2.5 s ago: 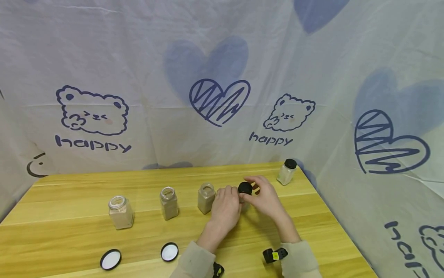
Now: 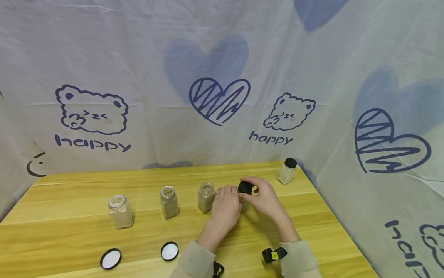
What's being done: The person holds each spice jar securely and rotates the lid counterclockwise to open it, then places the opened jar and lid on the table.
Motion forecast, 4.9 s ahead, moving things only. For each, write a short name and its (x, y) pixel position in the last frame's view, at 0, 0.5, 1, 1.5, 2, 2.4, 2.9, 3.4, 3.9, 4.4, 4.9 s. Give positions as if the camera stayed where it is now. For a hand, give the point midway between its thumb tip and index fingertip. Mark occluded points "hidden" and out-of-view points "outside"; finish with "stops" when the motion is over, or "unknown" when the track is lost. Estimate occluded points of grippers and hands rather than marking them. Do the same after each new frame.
black lid with stained white liner: (246, 188) (246, 187) (248, 182) (258, 184) (266, 203) (254, 217) (247, 226) (245, 230) stops
right hand: (238, 183) (239, 183) (242, 179) (251, 182) (260, 198) (251, 211) (243, 220) (241, 224) (254, 207) (283, 177) (288, 162)

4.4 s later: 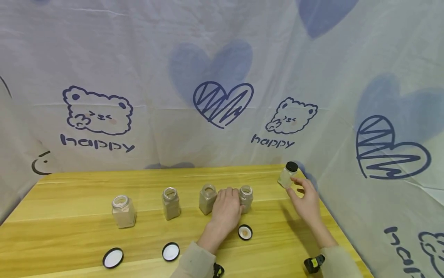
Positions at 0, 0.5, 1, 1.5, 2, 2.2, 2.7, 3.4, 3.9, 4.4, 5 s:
glass jar of white powder: (287, 177) (286, 177) (286, 176) (286, 178) (283, 187) (282, 192) (281, 206) (279, 212) stops
black lid with clean white liner: (292, 166) (292, 166) (292, 166) (292, 166) (289, 175) (288, 181) (284, 196) (282, 202) stops
left hand: (238, 197) (239, 196) (241, 184) (261, 176) (277, 191) (276, 195) (275, 200) (274, 206) stops
right hand: (284, 180) (289, 166) (287, 162) (287, 164) (284, 172) (282, 177) (279, 193) (277, 198) stops

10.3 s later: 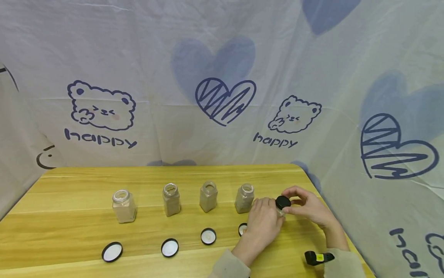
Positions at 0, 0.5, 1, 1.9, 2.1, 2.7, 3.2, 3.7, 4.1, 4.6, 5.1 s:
black lid with clean white liner: (283, 202) (283, 202) (284, 203) (283, 202) (283, 203) (283, 202) (283, 202) (283, 202) (284, 202) (288, 199) (302, 200)
right hand: (278, 198) (278, 198) (277, 199) (276, 199) (276, 200) (276, 198) (276, 200) (276, 198) (278, 198) (282, 195) (295, 196)

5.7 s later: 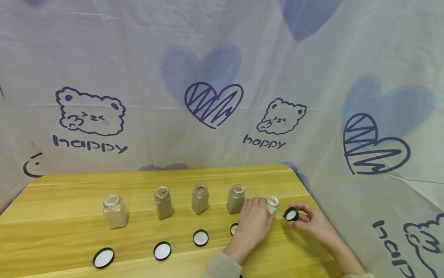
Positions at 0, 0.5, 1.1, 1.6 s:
black lid with clean white liner: (291, 214) (286, 227) stops
left hand: (265, 205) (265, 205) (264, 204) (262, 195)
right hand: (284, 210) (279, 224) (280, 226) (281, 208)

